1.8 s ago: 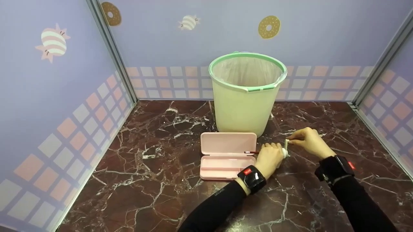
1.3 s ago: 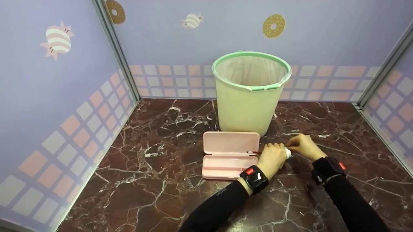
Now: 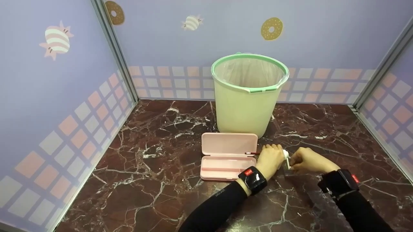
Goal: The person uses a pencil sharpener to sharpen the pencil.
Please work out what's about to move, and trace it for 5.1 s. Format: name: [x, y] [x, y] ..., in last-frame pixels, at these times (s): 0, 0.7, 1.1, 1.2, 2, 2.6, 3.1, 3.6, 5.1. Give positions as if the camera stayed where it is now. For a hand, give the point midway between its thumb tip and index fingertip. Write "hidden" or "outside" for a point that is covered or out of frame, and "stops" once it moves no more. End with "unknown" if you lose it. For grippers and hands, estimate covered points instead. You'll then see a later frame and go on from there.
right hand: [289, 167] [291, 155] [289, 145] [288, 142] [282, 145] [284, 164] [289, 167] [291, 159] [283, 150]

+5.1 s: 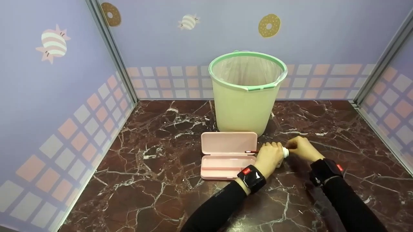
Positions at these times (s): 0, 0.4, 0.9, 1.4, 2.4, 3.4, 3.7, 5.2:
white hand-crank pencil sharpener: [284, 153] [284, 154] [280, 155] [275, 156] [272, 156] stops
dark red pencil: [255, 152] [255, 152] hidden hidden hidden [255, 152] [244, 150] [228, 157]
left hand: [275, 145] [275, 145] [274, 151] [262, 146] [256, 149] [250, 148] [238, 146] [223, 155]
right hand: [283, 148] [283, 158] [283, 158] [283, 158] [268, 151] stops

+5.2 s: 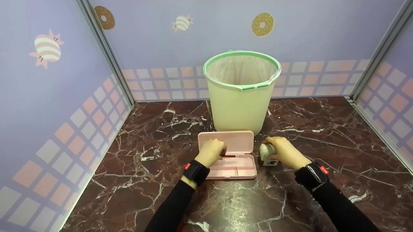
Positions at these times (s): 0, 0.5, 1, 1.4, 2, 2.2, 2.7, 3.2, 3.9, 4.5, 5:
white hand-crank pencil sharpener: [267, 153] [267, 153] [267, 154] [270, 153] [270, 153] [270, 153] [270, 153] [270, 153] [266, 152] [266, 153] [262, 146]
dark red pencil: [225, 156] [223, 159] [222, 160] [221, 161] [221, 161] [221, 161] [208, 160] [196, 160] stops
pink pencil case: [226, 155] [226, 155] [226, 155] [226, 155] [227, 156] [226, 156] [214, 154] stops
left hand: [220, 155] [216, 158] [217, 159] [212, 153] [202, 166] [201, 166] [190, 165] [197, 157] [242, 153] [248, 152] [254, 151]
right hand: [264, 149] [264, 149] [263, 148] [256, 149] [251, 172] [249, 172] [236, 167] [239, 159] [263, 149] [264, 149] [261, 141]

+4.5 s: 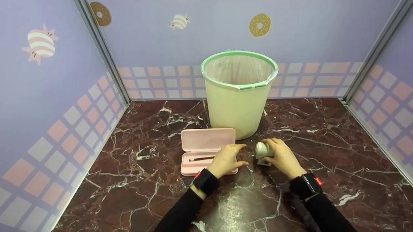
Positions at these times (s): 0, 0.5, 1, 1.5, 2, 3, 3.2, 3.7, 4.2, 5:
white hand-crank pencil sharpener: [263, 152] [259, 146] [256, 143] [253, 143] [253, 153] [253, 150] [252, 150] [252, 149] [251, 148] [245, 142]
right hand: [260, 148] [257, 140] [254, 139] [258, 132] [253, 148] [252, 147] [253, 147] [252, 146] [250, 146] [249, 140]

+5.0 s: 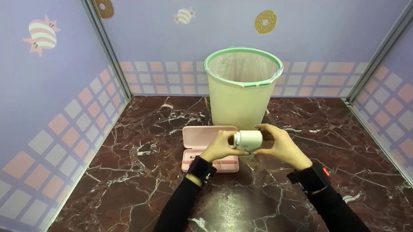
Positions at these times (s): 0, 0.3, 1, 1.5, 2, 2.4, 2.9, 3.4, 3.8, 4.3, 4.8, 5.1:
white hand-crank pencil sharpener: [248, 141] [247, 140] [247, 141] [247, 142] [237, 136] stops
clear plastic shavings drawer: hidden hidden hidden hidden [262, 142] [266, 133] [277, 97] [273, 65] [269, 62] [261, 64] [259, 61] [258, 62]
left hand: [244, 145] [243, 143] [242, 144] [242, 144] [235, 138] stops
right hand: [252, 139] [253, 141] [251, 143] [251, 143] [267, 139] [272, 131] [284, 96] [281, 61] [273, 59] [262, 62] [261, 63] [260, 67]

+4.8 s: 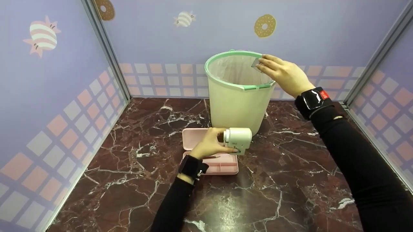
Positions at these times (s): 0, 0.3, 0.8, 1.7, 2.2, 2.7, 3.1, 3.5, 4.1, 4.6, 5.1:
clear plastic shavings drawer: [259, 64] [258, 66] [260, 65] [278, 60] [273, 92] [260, 134] [253, 145] [252, 147] hidden hidden hidden
right hand: [261, 66] [260, 71] [264, 67] [282, 61] [281, 93] [266, 131] [257, 141] [254, 142] [250, 143] stops

